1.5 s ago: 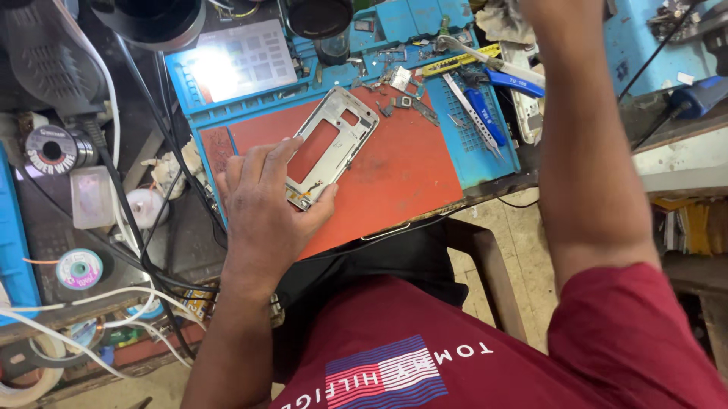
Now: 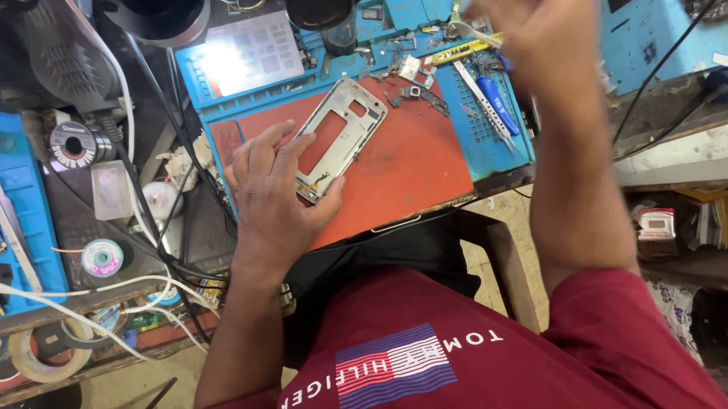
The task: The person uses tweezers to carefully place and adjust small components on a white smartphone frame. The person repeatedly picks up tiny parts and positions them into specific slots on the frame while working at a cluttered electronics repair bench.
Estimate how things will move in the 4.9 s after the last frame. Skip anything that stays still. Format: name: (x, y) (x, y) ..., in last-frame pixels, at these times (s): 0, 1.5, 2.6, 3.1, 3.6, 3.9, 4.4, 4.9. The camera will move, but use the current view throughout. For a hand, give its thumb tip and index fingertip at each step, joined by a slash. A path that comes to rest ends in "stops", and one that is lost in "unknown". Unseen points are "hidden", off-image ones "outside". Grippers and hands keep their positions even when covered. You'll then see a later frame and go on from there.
white smartphone frame: (336, 140) (348, 149) (344, 152) (350, 155) (350, 147) stops
thin metal tweezers: hidden hidden hidden hidden (486, 238) (634, 220) (490, 185) (423, 174)
left hand: (337, 184)/(309, 137) (352, 192)/(347, 157) (350, 195)/(339, 156) (365, 201)/(352, 166) (424, 246)/(417, 244) (477, 243)/(470, 241) (436, 201)/(417, 206) (362, 178)/(331, 116)
right hand: (467, 24)/(477, 19) (547, 111)/(542, 124) (470, 148)/(467, 149) (629, 139)/(568, 141) (438, 253)/(436, 244) (592, 221)/(588, 210) (460, 188)/(463, 175) (395, 167)/(402, 163)

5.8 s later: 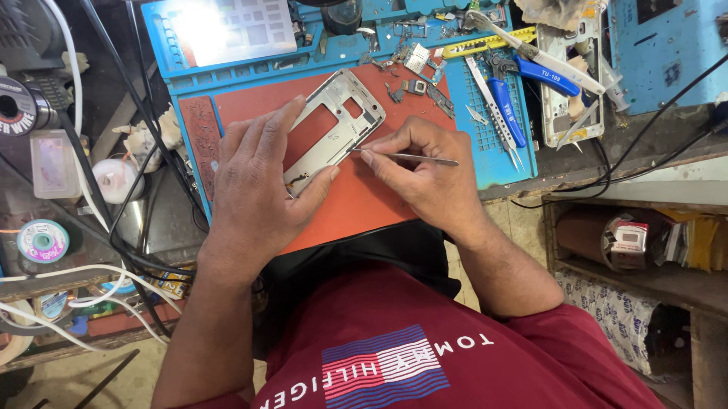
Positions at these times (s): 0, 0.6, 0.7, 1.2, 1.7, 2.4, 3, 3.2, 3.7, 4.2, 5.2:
left hand: (332, 172)/(300, 97) (330, 168)/(297, 93) (329, 168)/(296, 94) (325, 170)/(292, 96) (324, 172)/(291, 101) (322, 171)/(308, 112) (324, 169)/(309, 112) (324, 168)/(309, 111) (326, 170)/(314, 118) (327, 172)/(316, 126) (354, 158)/(348, 148)
right hand: (369, 155)/(382, 155) (364, 153)/(376, 151) (362, 153)/(376, 151) (360, 153)/(375, 153) (359, 156)/(372, 156) (363, 150)/(376, 154) (363, 147)/(378, 147) (358, 150)/(371, 149) (366, 147)/(381, 149) (363, 152)/(376, 154) (385, 147)/(394, 149)

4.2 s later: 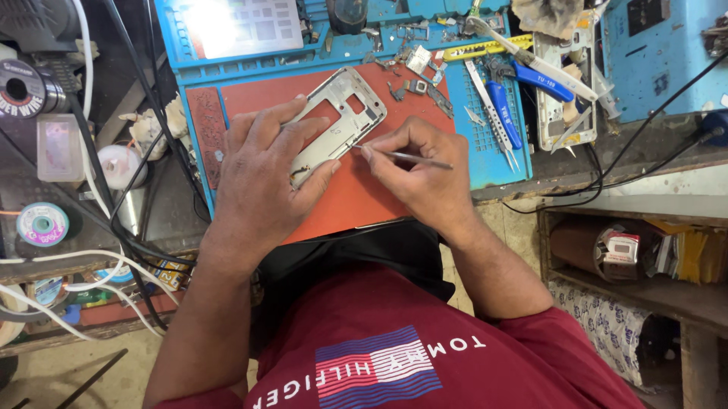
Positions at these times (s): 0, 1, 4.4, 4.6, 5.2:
thin metal tweezers: (404, 157) (423, 158) outside outside outside
left hand: (332, 169)/(323, 123) (359, 156)/(353, 146) (349, 172)/(311, 98) stops
right hand: (367, 151)/(380, 154) (389, 147)/(398, 149) outside outside outside

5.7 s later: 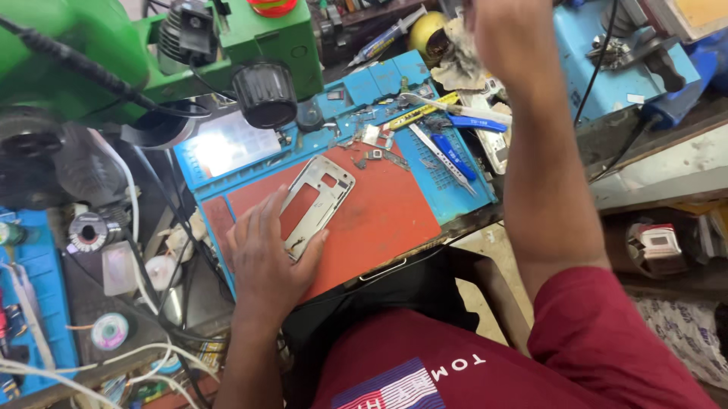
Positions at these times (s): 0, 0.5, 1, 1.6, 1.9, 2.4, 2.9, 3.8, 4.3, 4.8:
thin metal tweezers: (377, 96) (414, 211) (396, 216) (382, 203) (381, 202) (382, 200) (378, 201) (387, 202) (390, 204) (384, 202)
left hand: (323, 236)/(281, 188) (323, 238)/(284, 188) (323, 234)/(292, 182) (322, 234)/(289, 183) (322, 233)/(289, 184) (325, 236)/(291, 183) (325, 237)/(292, 183) (327, 239)/(315, 201) (325, 252)/(337, 217) (328, 252)/(335, 219)
right hand: outside/(451, 4) (394, 214)/(399, 216) (371, 218)/(371, 211) (350, 211)/(355, 205) (351, 209)/(357, 206) (351, 211)/(356, 208) (347, 215)/(353, 212) (354, 213)/(361, 210) stops

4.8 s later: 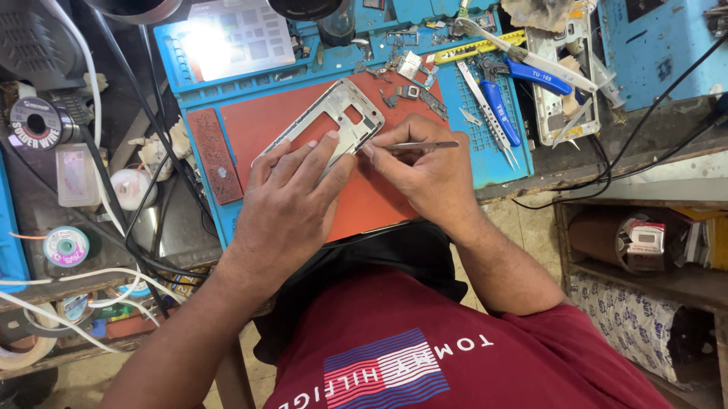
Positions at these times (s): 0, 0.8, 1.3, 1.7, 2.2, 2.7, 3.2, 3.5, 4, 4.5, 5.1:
thin metal tweezers: (409, 145) (413, 139) (407, 140) (405, 142) (412, 141) (413, 142) (424, 143) (430, 140) (444, 132) (421, 136) (419, 141)
left hand: (331, 193)/(347, 155) (331, 189)/(347, 155) (328, 191)/(346, 156) (330, 190)/(344, 157) (333, 187)/(346, 158) (338, 182)/(342, 158) (363, 157)/(352, 146) (359, 150)/(345, 142) (522, 249)/(545, 240) (616, 330)/(601, 321) (335, 180)/(306, 117)
right hand: (369, 149)/(378, 148) (369, 148)/(378, 146) (367, 147)/(376, 145) (367, 150)/(375, 146) (370, 148)/(379, 145) (371, 147)/(380, 145) (381, 145)/(391, 144) (387, 142)/(399, 139) (399, 129)/(412, 123) (384, 144)/(385, 137) (385, 151)/(389, 145)

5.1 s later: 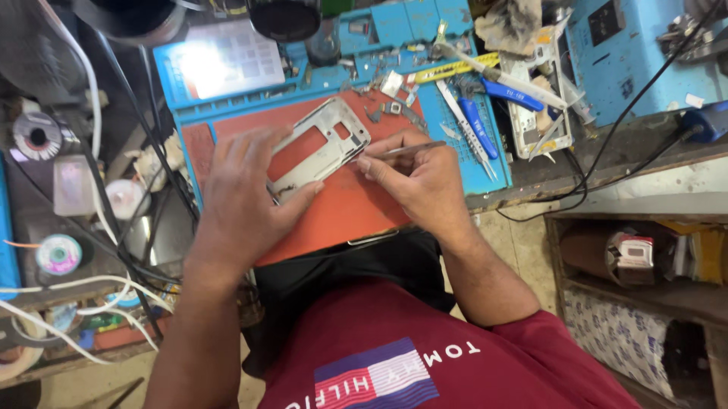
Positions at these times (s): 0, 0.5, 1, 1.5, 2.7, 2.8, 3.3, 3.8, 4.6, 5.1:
thin metal tweezers: (398, 152) (405, 156) (402, 158) (397, 154) (396, 149) (402, 147) (398, 152) (393, 153) (422, 150) (414, 148)
left hand: (317, 188)/(288, 129) (315, 186)/(287, 123) (314, 185)/(287, 125) (314, 185)/(289, 128) (314, 184)/(289, 130) (313, 183)/(289, 128) (314, 185)/(291, 134) (315, 187)/(294, 139) (360, 196)/(346, 200) (563, 343)/(533, 324)
right hand: (366, 161)/(370, 156) (366, 162)/(375, 158) (365, 163)/(373, 159) (359, 162)/(369, 159) (357, 162)/(367, 158) (362, 160)/(374, 156) (359, 161)/(371, 157) (355, 163)/(365, 160) (381, 161)/(392, 157) (377, 155)/(378, 148)

